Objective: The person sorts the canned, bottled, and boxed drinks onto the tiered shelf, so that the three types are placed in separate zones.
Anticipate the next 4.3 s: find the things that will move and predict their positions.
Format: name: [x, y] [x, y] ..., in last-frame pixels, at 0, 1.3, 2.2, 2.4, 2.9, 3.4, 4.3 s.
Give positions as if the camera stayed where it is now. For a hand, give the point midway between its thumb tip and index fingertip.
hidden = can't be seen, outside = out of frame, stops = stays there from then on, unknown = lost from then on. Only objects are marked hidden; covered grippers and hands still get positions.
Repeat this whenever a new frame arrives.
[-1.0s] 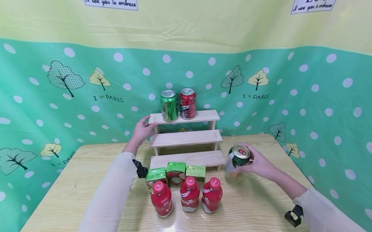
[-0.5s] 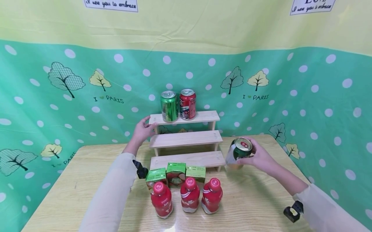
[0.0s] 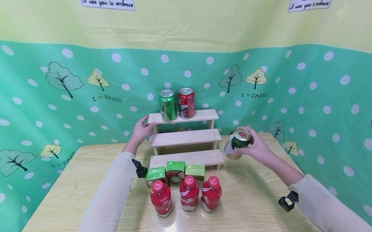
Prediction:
dark green and gold can: [237, 144] [231, 122] [220, 113] [219, 110] [216, 107] [212, 105] hidden
right hand: [236, 140] [231, 117] [219, 106] [218, 103] [214, 101] [211, 98] unknown

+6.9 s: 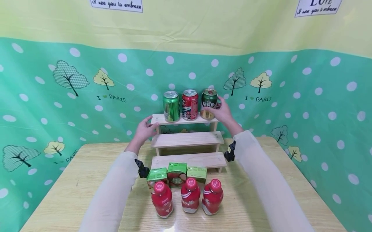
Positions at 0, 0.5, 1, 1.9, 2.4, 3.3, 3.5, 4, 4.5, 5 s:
red bottle with red cap: [213, 197] [213, 197] [213, 197] [213, 197] [213, 197] [213, 197] [212, 197] [213, 197] [213, 197] [220, 190]
right hand: [210, 100] [216, 104] [217, 117] [209, 164] [210, 183] [208, 196] [207, 196] [207, 196] [207, 196] [215, 188]

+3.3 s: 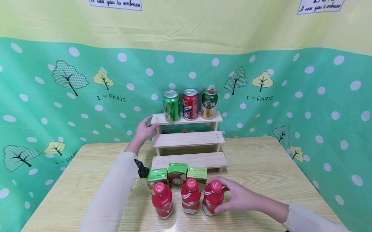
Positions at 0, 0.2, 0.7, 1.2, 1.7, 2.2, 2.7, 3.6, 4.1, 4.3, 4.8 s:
red bottle with red cap: [213, 198] [213, 198] [213, 198] [214, 198] [221, 191] [229, 180] [229, 167] [219, 152] [214, 147] [211, 146] [205, 142]
right hand: [208, 197] [208, 197] [207, 197] [208, 197] [215, 189] [224, 177] [225, 165] [213, 148] [208, 142] [206, 141] [200, 137]

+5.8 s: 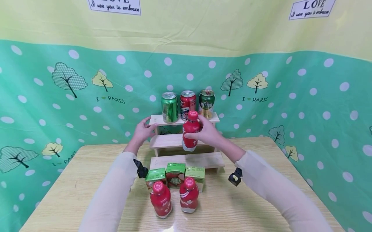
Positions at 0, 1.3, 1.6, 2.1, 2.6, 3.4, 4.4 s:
red bottle with red cap: [191, 131] [182, 125] [179, 126] [172, 125] stops
right hand: [185, 125] [178, 118] [175, 118] [167, 118] [168, 119] [170, 122] [180, 137]

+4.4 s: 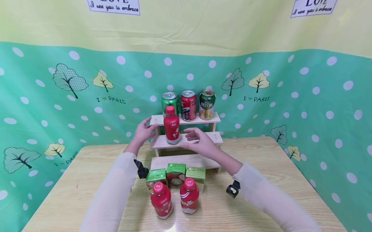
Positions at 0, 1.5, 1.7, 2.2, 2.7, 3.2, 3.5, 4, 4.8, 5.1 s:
red bottle with red cap: [189, 196] [189, 196] [189, 196] [189, 196] [189, 195] [190, 196] [191, 199] [198, 196] [214, 184] [218, 177]
right hand: [180, 137] [186, 185] [186, 188] [184, 195] [181, 197] [181, 197] [183, 200] [189, 197] [206, 183] [210, 176]

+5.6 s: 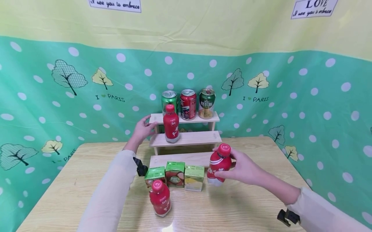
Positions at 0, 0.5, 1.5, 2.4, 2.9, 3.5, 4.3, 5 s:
red bottle with red cap: [219, 165] [220, 158] [214, 147] [205, 133] [201, 128] [196, 125] [191, 124] [190, 124]
right hand: [213, 163] [215, 156] [208, 142] [200, 128] [195, 121] [191, 117] [187, 117] [186, 117]

